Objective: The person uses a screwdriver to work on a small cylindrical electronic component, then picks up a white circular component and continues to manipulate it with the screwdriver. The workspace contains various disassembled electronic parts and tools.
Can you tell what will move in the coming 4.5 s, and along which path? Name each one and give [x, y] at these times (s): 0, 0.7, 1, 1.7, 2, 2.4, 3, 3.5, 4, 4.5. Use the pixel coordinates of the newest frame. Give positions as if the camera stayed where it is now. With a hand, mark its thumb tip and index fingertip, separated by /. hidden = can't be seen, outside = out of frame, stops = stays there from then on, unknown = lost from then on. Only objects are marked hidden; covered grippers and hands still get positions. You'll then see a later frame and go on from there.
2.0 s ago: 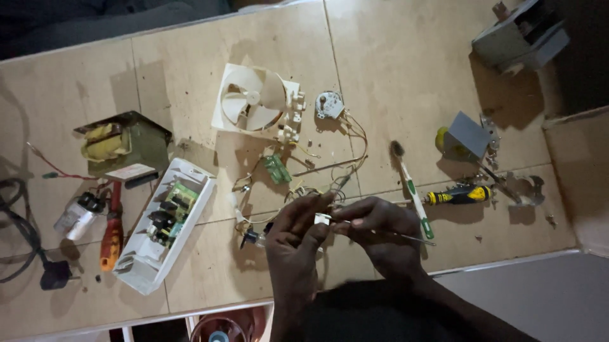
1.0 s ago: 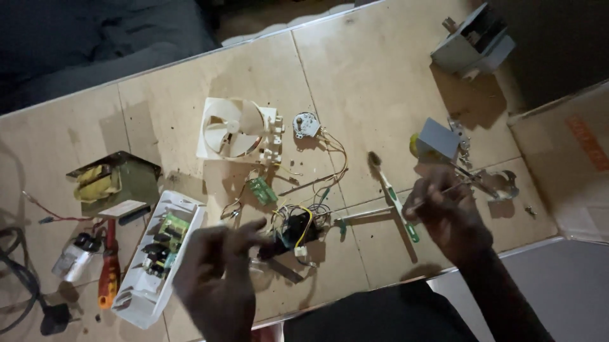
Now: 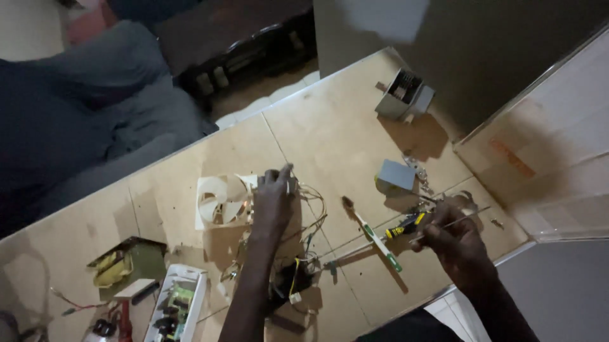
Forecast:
round white turntable motor: [288, 183] [280, 255] [280, 261] [281, 272] [278, 271] [283, 270] [277, 276] [286, 271] [282, 281] [273, 284]
long thin metal screwdriver rod: [451, 224] [363, 237] [360, 269] [342, 323] [330, 323] [333, 320] [359, 260] [359, 260] [354, 255] [342, 277]
left hand: [287, 198]/[290, 163] [280, 274]/[274, 249] [284, 279]/[269, 261] [296, 288]/[268, 284] [288, 287]/[265, 287] [292, 287]/[271, 283] [281, 294]/[262, 278] [292, 282]/[276, 266] [299, 284]/[284, 265] [285, 284]/[283, 265]
right hand: [428, 229]/[435, 233] [345, 250]/[362, 239] [314, 274]/[335, 273] [294, 301]/[321, 313] [300, 304]/[317, 323] [294, 296]/[315, 312] [334, 258]/[343, 246] [317, 277]/[312, 270] [313, 271]/[330, 264] [309, 277]/[319, 276]

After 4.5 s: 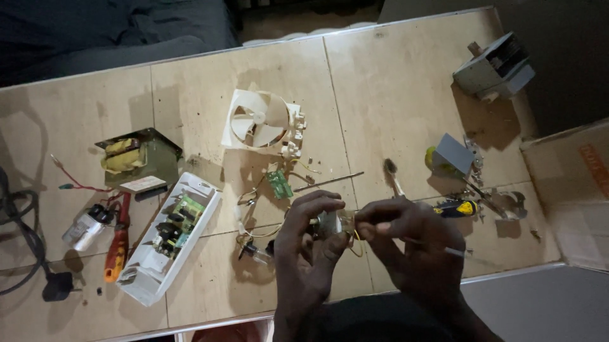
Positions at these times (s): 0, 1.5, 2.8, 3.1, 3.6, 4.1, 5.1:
round white turntable motor: [329, 224] [302, 245] [284, 242] [285, 245] [285, 243] [295, 246] [325, 251]
long thin metal screwdriver rod: [409, 240] [429, 272] [378, 283] [359, 285] [413, 235] [455, 196] [408, 300]
left hand: [346, 228]/[342, 206] [295, 212]/[309, 218] [238, 219]/[288, 218] [241, 222]/[288, 220] [238, 220]/[288, 217] [233, 220]/[299, 213] [272, 202]/[331, 226]
right hand: [365, 229]/[382, 231] [399, 269]/[386, 256] [351, 264]/[377, 287] [349, 295]/[371, 303] [356, 261]/[357, 260] [486, 198]/[472, 193] [342, 284]/[389, 296]

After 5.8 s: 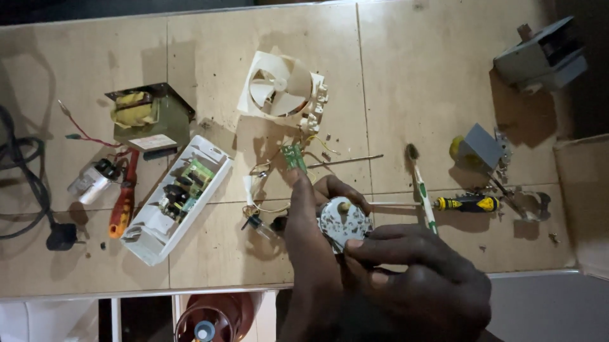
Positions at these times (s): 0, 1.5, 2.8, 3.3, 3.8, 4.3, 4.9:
round white turntable motor: [344, 222] [354, 234] [339, 233] [334, 234] [344, 235] [347, 238] [352, 241]
long thin metal screwdriver rod: [390, 272] [423, 279] [445, 280] [440, 301] [451, 268] [485, 225] [478, 271]
left hand: [294, 170]/[350, 203] [314, 171]/[364, 211] [298, 177]/[343, 206] [288, 179]/[339, 207] [298, 181]/[340, 203] [300, 180]/[352, 208] [298, 181]/[360, 209]
right hand: [363, 278]/[369, 285] [368, 253]/[415, 286] [372, 257]/[413, 273] [377, 259]/[431, 289] [398, 245]/[427, 257] [441, 224]/[435, 225] [396, 246]/[435, 252]

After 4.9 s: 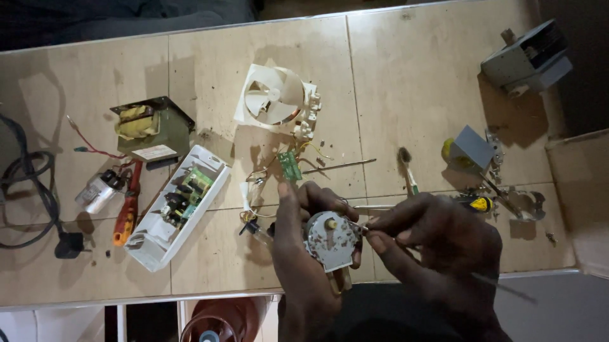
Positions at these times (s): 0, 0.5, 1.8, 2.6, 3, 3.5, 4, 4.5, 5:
round white turntable motor: [332, 239] [335, 247] [327, 246] [331, 242] [330, 231] [329, 224] [330, 218] [332, 224] [335, 228]
long thin metal screwdriver rod: [447, 263] [432, 283] [413, 277] [408, 283] [478, 268] [457, 186] [445, 211] [412, 221] [403, 235]
left hand: [281, 184]/[340, 209] [283, 191]/[340, 217] [268, 193]/[341, 217] [268, 205]/[340, 218] [266, 203]/[336, 199] [260, 206]/[331, 193] [260, 206]/[326, 189] [258, 210]/[329, 194] [262, 213]/[343, 199]
right hand: [373, 243]/[407, 246] [366, 244]/[417, 273] [362, 258]/[388, 275] [355, 291]/[408, 272] [429, 240]/[456, 234] [523, 240]/[447, 161] [428, 217]/[424, 188] [401, 234]/[395, 214] [387, 238]/[382, 224]

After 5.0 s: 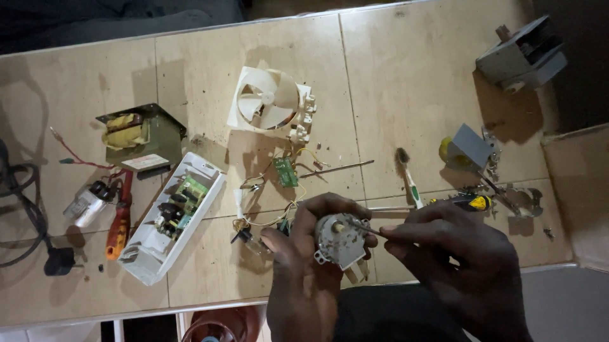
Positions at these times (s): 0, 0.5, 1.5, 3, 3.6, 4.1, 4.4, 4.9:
round white turntable motor: [340, 239] [338, 241] [341, 244] [341, 252] [337, 255] [337, 257] [337, 261] [341, 262]
long thin metal screwdriver rod: [409, 243] [408, 247] [406, 247] [406, 259] [389, 259] [396, 259] [395, 264] [397, 267]
left hand: [264, 228]/[346, 208] [354, 242]/[346, 212] [376, 233]/[356, 217] [374, 240]/[351, 219] [369, 243]/[346, 226] [372, 244]/[344, 229] [371, 249]/[345, 234] [375, 252]/[345, 233]
right hand: [392, 246]/[387, 232] [395, 247]/[388, 232] [399, 249]/[392, 240] [391, 264]/[381, 255] [375, 261]/[379, 259] [391, 273]/[384, 262] [387, 272]/[381, 259] [389, 285]/[385, 275]

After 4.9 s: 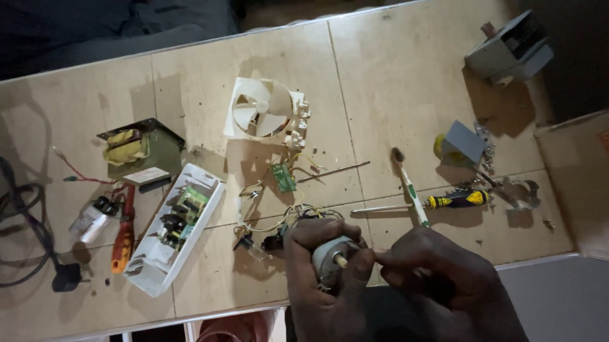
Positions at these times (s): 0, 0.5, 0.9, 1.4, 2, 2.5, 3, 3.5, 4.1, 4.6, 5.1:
round white turntable motor: [335, 261] [347, 260] [346, 260] [353, 260] [341, 255] [338, 247] [313, 272] [305, 268] [307, 278] [307, 287] [306, 286]
long thin metal screwdriver rod: [385, 262] [399, 259] [400, 257] [399, 252] [428, 224] [388, 235] [373, 242] stops
thin dark metal needle file: [334, 172] [334, 172] [334, 172] [334, 172] [334, 172] [334, 172] [338, 171] [362, 208] [347, 270] [346, 280] [340, 285]
left hand: [368, 250]/[338, 233] [372, 259]/[339, 230] [367, 258]/[342, 234] [371, 257]/[357, 231] [356, 247]/[346, 229] [348, 271]/[334, 218] [322, 264]/[320, 246] [313, 265]/[304, 238] [323, 266]/[316, 246] [327, 268]/[322, 256] [322, 270]/[314, 255]
right hand: [383, 282]/[379, 271] [397, 280]/[384, 257] [395, 277]/[380, 252] [396, 265]/[396, 267] [409, 235]/[398, 230] [375, 227]/[371, 224] [350, 180]/[347, 172] [387, 224]/[376, 213] [376, 275]/[357, 262] [374, 290]/[356, 271] [364, 300]/[343, 270]

